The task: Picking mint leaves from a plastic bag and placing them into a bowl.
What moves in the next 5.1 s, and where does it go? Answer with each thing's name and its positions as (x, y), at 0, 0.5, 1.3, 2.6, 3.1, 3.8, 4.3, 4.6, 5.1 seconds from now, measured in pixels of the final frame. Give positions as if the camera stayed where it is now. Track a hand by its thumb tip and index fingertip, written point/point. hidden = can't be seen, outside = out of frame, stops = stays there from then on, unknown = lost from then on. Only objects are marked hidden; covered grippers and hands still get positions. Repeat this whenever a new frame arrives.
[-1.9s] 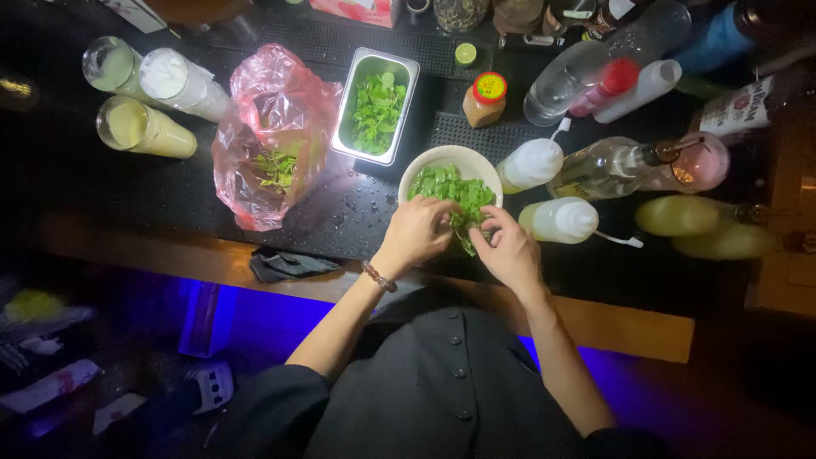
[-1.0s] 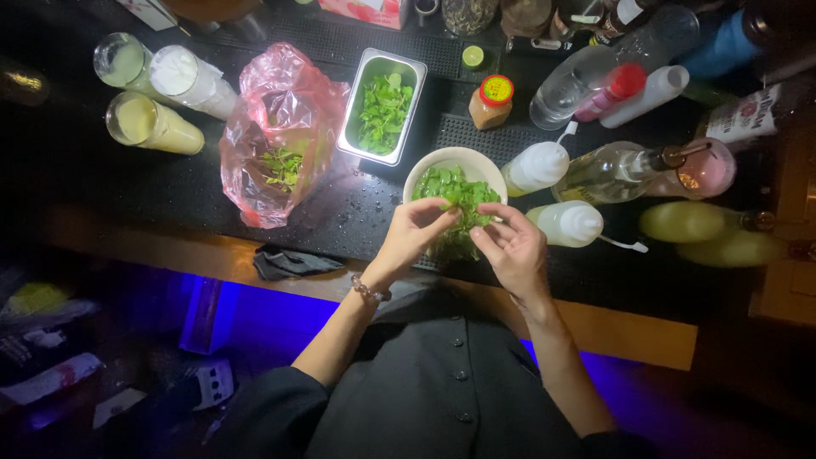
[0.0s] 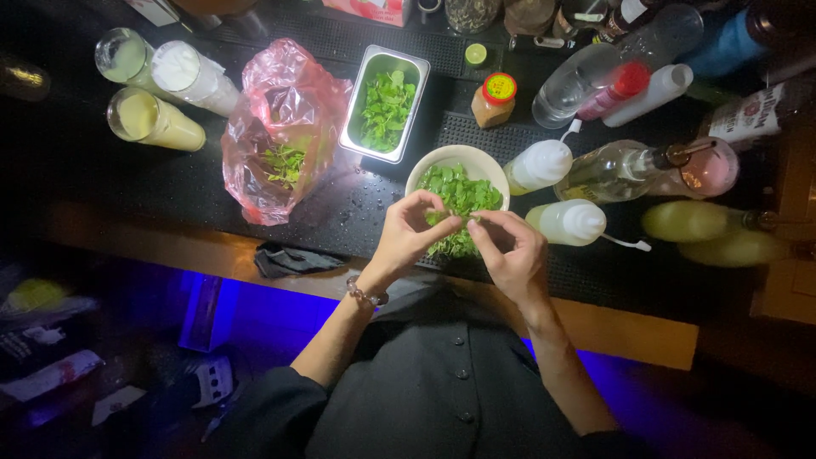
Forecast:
small mint sprig: (464, 222) (454, 229) (444, 222) (487, 219) (469, 222) (377, 102) hidden hidden hidden
left hand: (460, 226)/(446, 213) (441, 205)/(430, 181) (434, 212)/(442, 207) (268, 154)/(267, 136) (452, 231)/(464, 222) (381, 108)/(372, 90) (431, 245)/(434, 235) (289, 168)/(274, 157) (286, 162)/(283, 160)
right hand: (466, 224)/(471, 216) (462, 227)/(462, 224) (441, 230)/(443, 216) (497, 215)/(489, 203) (471, 231)/(472, 221) (480, 223)/(478, 215) (432, 254)/(433, 243) (471, 231)/(475, 227) (436, 243)/(451, 244)

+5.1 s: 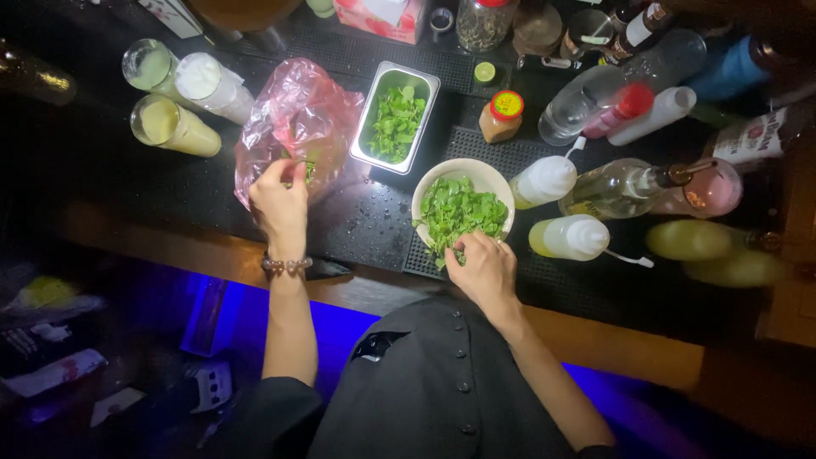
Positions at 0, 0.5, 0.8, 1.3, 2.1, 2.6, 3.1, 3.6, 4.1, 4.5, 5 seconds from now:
small mint sprig: hidden hidden hidden hidden (473, 236) (472, 236) (473, 241) (474, 245) (399, 104) hidden hidden
left hand: (303, 167)/(299, 165) (292, 157)/(292, 154) (281, 167)/(291, 153) (271, 165)/(288, 151) (460, 237)/(464, 230) (457, 237)/(462, 220) (462, 253)/(466, 229) (460, 248)/(462, 240) (388, 125)/(391, 97) (433, 197)/(445, 190) (291, 176)/(271, 166)
right hand: (445, 252)/(460, 253) (472, 251)/(480, 253) (481, 238)/(484, 229) (480, 231)/(488, 220) (482, 245)/(486, 231) (479, 249)/(483, 233) (480, 249)/(485, 238) (480, 251)/(482, 242) (515, 228)/(527, 226) (488, 234)/(493, 227) (495, 231)/(499, 219)

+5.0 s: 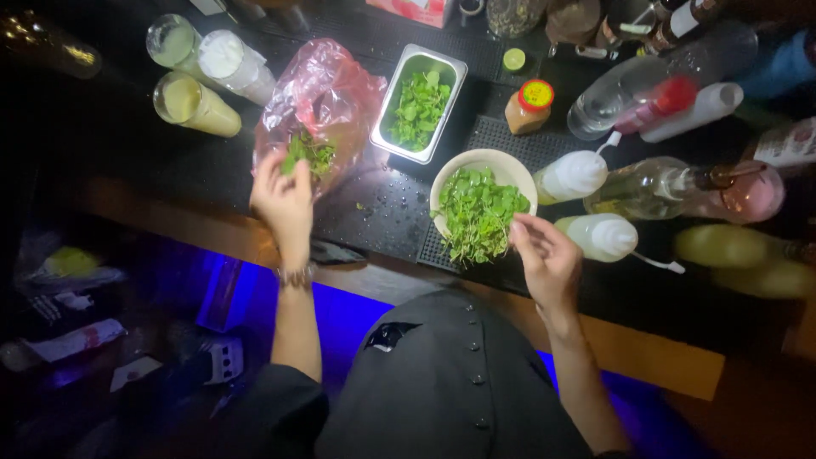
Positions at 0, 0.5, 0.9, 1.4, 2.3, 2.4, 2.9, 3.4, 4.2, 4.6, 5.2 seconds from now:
left hand: (307, 164)/(288, 152) (459, 236)/(451, 229) (452, 235)/(454, 224) (485, 250)/(458, 216) (472, 242)/(461, 198) (473, 259)/(473, 205) (455, 215)/(452, 215) (476, 233)/(472, 216) (463, 232)/(465, 224) (475, 244)/(475, 233) (465, 233)/(473, 234)
right hand: (512, 228)/(518, 216) (465, 252)/(476, 244) (482, 238)/(488, 240) (490, 251)/(506, 235) (484, 246)/(496, 196) (486, 243)/(482, 199) (505, 223)/(509, 209) (516, 226)/(516, 213) (496, 235)/(498, 227) (478, 237)/(483, 232) (481, 231)/(480, 223)

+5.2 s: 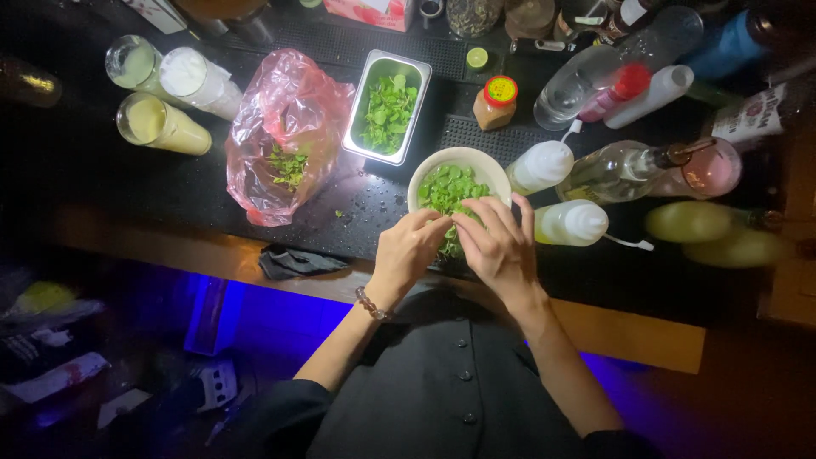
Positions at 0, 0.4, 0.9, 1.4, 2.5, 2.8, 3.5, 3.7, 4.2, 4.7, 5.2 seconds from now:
small mint sprig: (453, 221) (448, 226) (453, 152) (385, 80) hidden hidden hidden hidden hidden hidden hidden
leafy mint sprig: hidden hidden hidden hidden (466, 208) (466, 217) (473, 216) (469, 227) (465, 229) (455, 217) (462, 214)
left hand: (442, 225)/(449, 225) (438, 222)/(445, 227) (391, 218)/(396, 219) (259, 159)/(254, 143) (456, 214)/(456, 202) (454, 208)/(453, 199) (457, 208)/(459, 190) (462, 219)/(475, 206) (456, 215)/(466, 210) (409, 169)/(410, 170) (362, 113)/(361, 96)
right hand: (457, 221)/(456, 214) (452, 219)/(452, 218) (455, 153)/(459, 144) (384, 81)/(398, 70) (475, 216)/(472, 212) (476, 217)/(474, 212) (483, 215)/(488, 206) (483, 221)/(482, 209) (479, 223)/(475, 215) (456, 217)/(460, 218) (468, 221)/(464, 214)

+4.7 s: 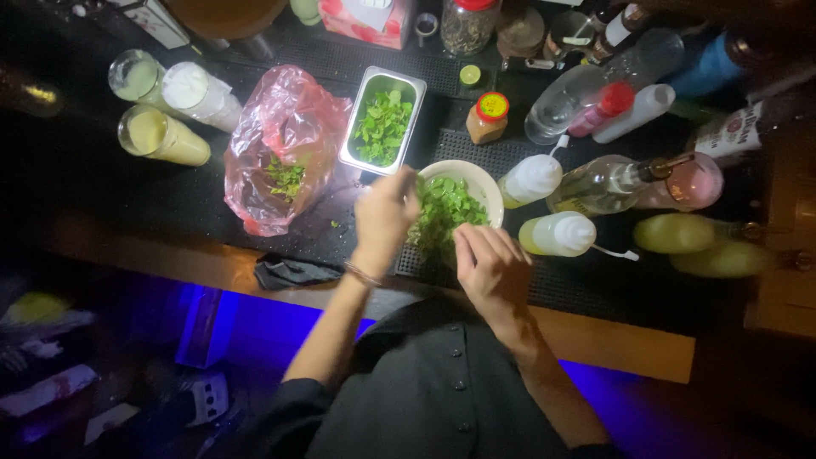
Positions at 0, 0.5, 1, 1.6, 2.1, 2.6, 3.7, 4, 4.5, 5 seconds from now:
leafy mint sprig: (455, 231) (462, 228) (436, 173) (403, 179) (390, 114) (377, 135) hidden hidden hidden hidden
left hand: (410, 184)/(412, 185) (366, 130)/(365, 113) (417, 179)/(421, 175) (391, 183)/(396, 182) (315, 191)/(318, 183) (266, 168)/(264, 152) (280, 166)/(278, 149) (346, 185)/(346, 182) (457, 232)/(451, 224) (442, 231)/(445, 224)
right hand: (456, 231)/(460, 232) (467, 235)/(464, 228) (423, 191)/(422, 180) (396, 188)/(400, 178) (397, 118)/(396, 113) (379, 142)/(384, 122) (460, 243)/(465, 234) (478, 228)/(477, 219) (449, 263)/(449, 249) (474, 224)/(474, 213)

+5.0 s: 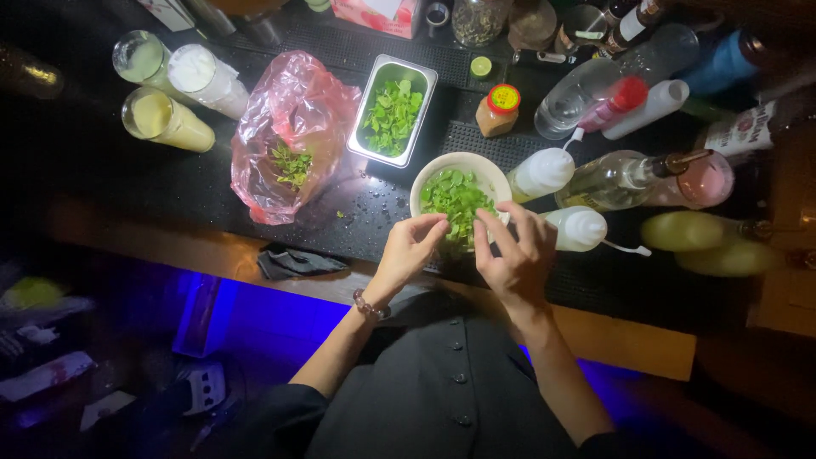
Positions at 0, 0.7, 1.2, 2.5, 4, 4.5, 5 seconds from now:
small mint sprig: hidden hidden hidden hidden (460, 227) (453, 228) (380, 136)
left hand: (443, 227)/(447, 220) (450, 226)/(442, 204) (449, 231)/(433, 227) (283, 171)/(291, 160) (462, 228)/(459, 224) (458, 225)/(454, 221) (386, 144)/(387, 141)
right hand: (478, 221)/(477, 210) (469, 225)/(471, 223) (467, 214)/(459, 214) (483, 233)/(492, 244) (468, 245)/(469, 232) (464, 238)/(465, 236) (480, 237)/(478, 236)

